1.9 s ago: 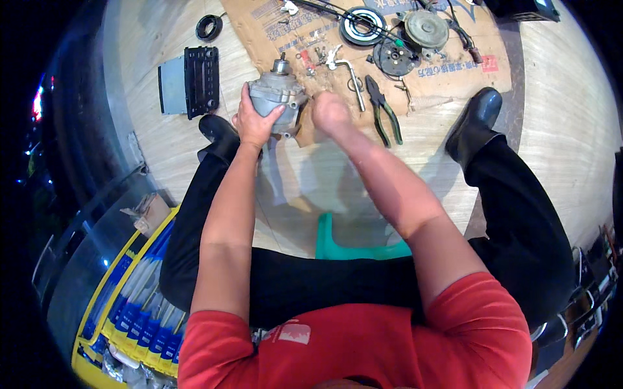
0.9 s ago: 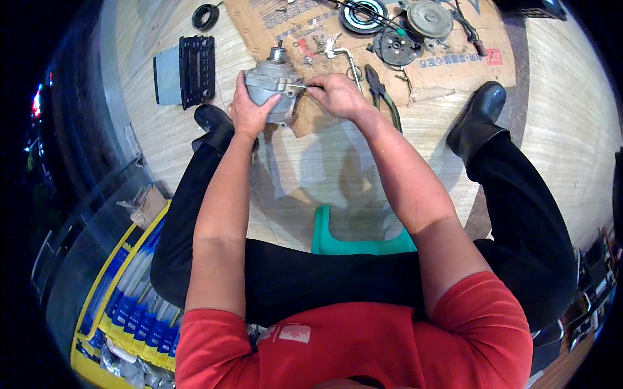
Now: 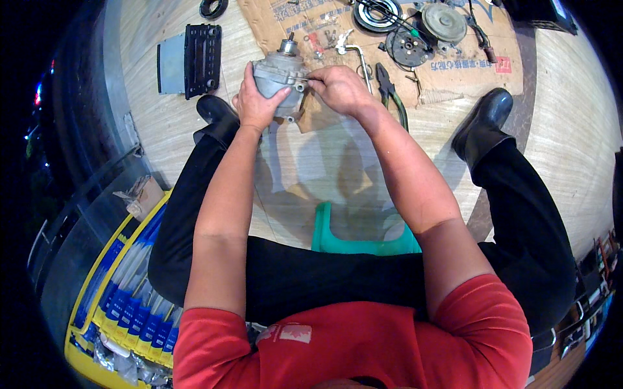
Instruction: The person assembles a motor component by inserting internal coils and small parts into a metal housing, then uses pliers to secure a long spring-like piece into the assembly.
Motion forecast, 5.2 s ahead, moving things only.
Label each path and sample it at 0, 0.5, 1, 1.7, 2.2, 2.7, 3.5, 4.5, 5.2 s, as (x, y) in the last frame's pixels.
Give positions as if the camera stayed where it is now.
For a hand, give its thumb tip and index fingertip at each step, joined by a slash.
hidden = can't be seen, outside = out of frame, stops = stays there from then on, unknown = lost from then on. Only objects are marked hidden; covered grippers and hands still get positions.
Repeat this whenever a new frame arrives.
silver compressor housing: (279, 88) (280, 88) (280, 88) (296, 85) (302, 87) (321, 88) (328, 91) stops
compressor front cover with shaft and black scroll: (285, 59) (286, 59) (286, 59) (300, 58) (305, 58) (334, 68) stops
small thin screwdriver: (309, 79) (308, 78) (305, 82) (341, 79) (340, 65) (369, 71) (344, 80) (340, 75) (341, 73)
right hand: (312, 83)/(311, 79) (312, 83)/(312, 78) (308, 88)/(308, 83) (345, 84)/(348, 80) (345, 70)/(348, 65) (370, 77)/(372, 74) (348, 87)/(349, 82) (353, 81)/(352, 79) (352, 78)/(350, 75)

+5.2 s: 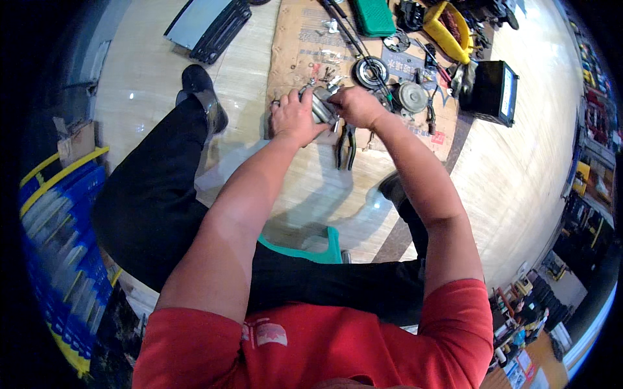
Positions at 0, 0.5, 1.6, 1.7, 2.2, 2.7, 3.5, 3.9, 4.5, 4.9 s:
silver compressor housing: (315, 111) (315, 110) (314, 110) (313, 109) (312, 111) (306, 109) (289, 97) (280, 94) (284, 96) (285, 95)
compressor front cover with shaft and black scroll: (324, 96) (328, 98) (328, 98) (328, 98) (328, 98) (322, 93) (303, 77) (292, 75) stops
small thin screwdriver: (330, 102) (340, 118) (338, 115) (335, 116) (334, 115) (344, 108) (318, 95) (305, 98) (296, 87) (297, 86)
left hand: (325, 124)/(310, 88) (324, 124)/(307, 87) (322, 123)/(307, 87) (321, 122)/(306, 86) (320, 123)/(306, 88) (314, 115)/(296, 81) (296, 104)/(265, 70) (292, 105)/(263, 68) (290, 106)/(271, 69) (290, 106)/(270, 70)
right hand: (337, 109)/(336, 106) (344, 126)/(342, 118) (348, 124)/(343, 118) (343, 127)/(342, 123) (344, 128)/(339, 120) (347, 124)/(348, 120) (318, 104)/(320, 96) (308, 105)/(308, 94) (300, 97)/(299, 86) (300, 93)/(299, 86)

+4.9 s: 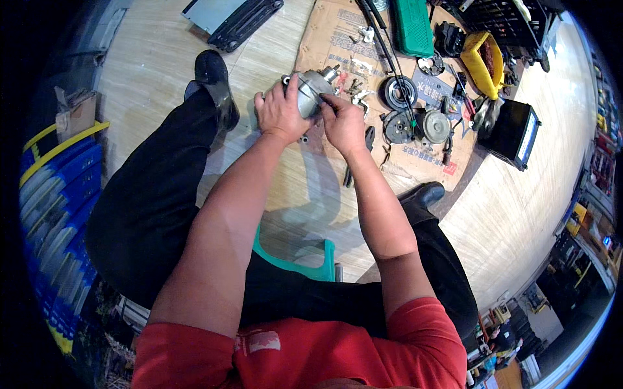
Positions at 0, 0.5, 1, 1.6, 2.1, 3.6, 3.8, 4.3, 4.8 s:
silver compressor housing: (306, 103) (306, 104) (303, 103) (294, 99) (291, 98) (293, 100) stops
small thin screwdriver: (321, 97) (324, 97) (318, 97) (335, 105) (327, 106) (327, 103) (322, 108) (327, 101) (327, 103)
left hand: (309, 116)/(294, 73) (312, 117)/(297, 80) (305, 111)/(295, 79) (300, 107)/(281, 70) (296, 105)/(278, 69) (302, 109)/(288, 66) (300, 110)/(292, 68) stops
right hand: (324, 105)/(323, 97) (329, 102)/(329, 96) (319, 106)/(319, 100) (337, 109)/(337, 108) (329, 112)/(330, 110) (329, 108)/(331, 110) (323, 111)/(325, 115) (327, 105)/(330, 108) (329, 107)/(331, 108)

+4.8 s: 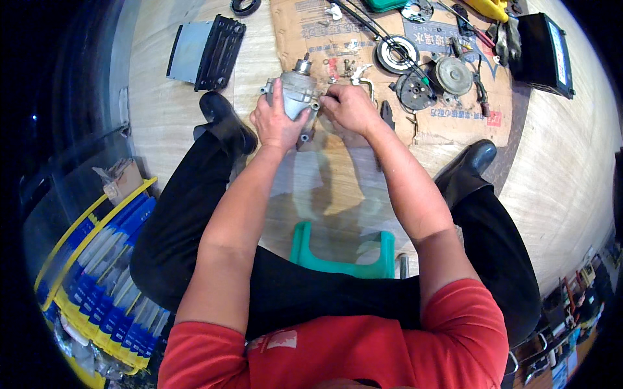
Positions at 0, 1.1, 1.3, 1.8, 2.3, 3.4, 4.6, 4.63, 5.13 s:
silver compressor housing: (294, 107) (293, 106) (294, 106) (294, 106) (294, 106) (294, 107) (307, 108) stops
left hand: (306, 112)/(278, 78) (305, 111)/(273, 79) (305, 111)/(273, 79) (306, 113)/(271, 81) (307, 112)/(271, 81) (307, 112)/(269, 83) (324, 117)/(288, 91) stops
right hand: (322, 100)/(329, 100) (321, 102)/(328, 103) (322, 100)/(328, 100) (314, 108)/(320, 116) (324, 101)/(331, 105) (318, 104)/(322, 110) (317, 96)/(326, 99) stops

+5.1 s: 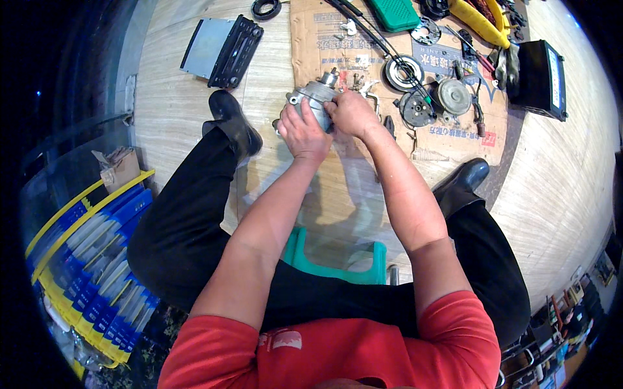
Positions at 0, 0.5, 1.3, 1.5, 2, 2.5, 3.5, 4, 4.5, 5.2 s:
silver compressor housing: (316, 116) (314, 114) (312, 113) (315, 111) (318, 115) (326, 139) (322, 138) (339, 136) (349, 139) (351, 139)
compressor front cover with shaft and black scroll: (323, 89) (323, 89) (319, 89) (323, 89) (343, 100) (351, 123) (351, 123) (369, 125) (378, 131) (374, 129)
small thin screwdriver: (326, 103) (326, 107) (375, 117) (379, 144) hidden hidden (387, 135) (380, 142) (386, 155) (373, 148)
left hand: (329, 127)/(302, 98) (321, 118)/(303, 98) (326, 123)/(294, 95) (328, 125)/(298, 95) (342, 136)/(335, 110) (313, 136)/(290, 140) (292, 130)/(292, 143) (314, 124)/(306, 135) (322, 130)/(316, 138) (324, 130)/(318, 136)
right hand: (325, 105)/(335, 111) (325, 107)/(331, 115) (371, 113)/(377, 117) (384, 146)/(386, 143) (346, 82)/(356, 89) (355, 105)/(357, 103) (383, 125)/(385, 120) (381, 154)/(382, 151) (385, 159)/(388, 150) (373, 149)/(374, 141)

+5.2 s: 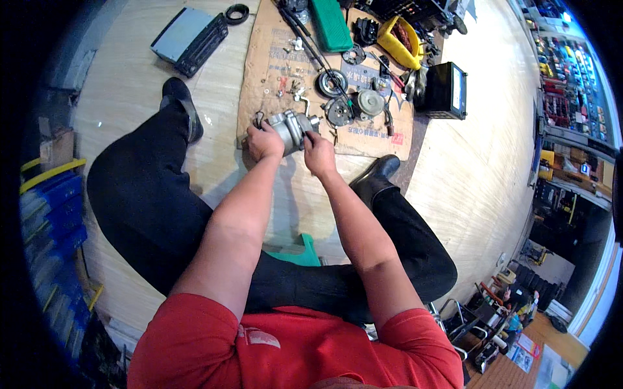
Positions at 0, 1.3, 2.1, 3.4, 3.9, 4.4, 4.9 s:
silver compressor housing: (283, 135) (272, 127) (267, 140) (243, 148) (236, 158) stops
compressor front cover with shaft and black scroll: (306, 124) (298, 126) (295, 134) (316, 134) (326, 137) (331, 177) (337, 183)
left hand: (264, 123)/(256, 130) (257, 121)/(247, 126) (248, 125)/(243, 129) (215, 127)/(210, 126) (316, 81)/(333, 89) (302, 142)/(321, 143) (316, 147)/(323, 147)
right hand: (306, 138)/(306, 132) (288, 133)/(290, 124) (310, 128)/(314, 130) (349, 129)/(322, 116) (348, 103)/(320, 90) (380, 147)/(352, 153) (370, 163)/(360, 160)

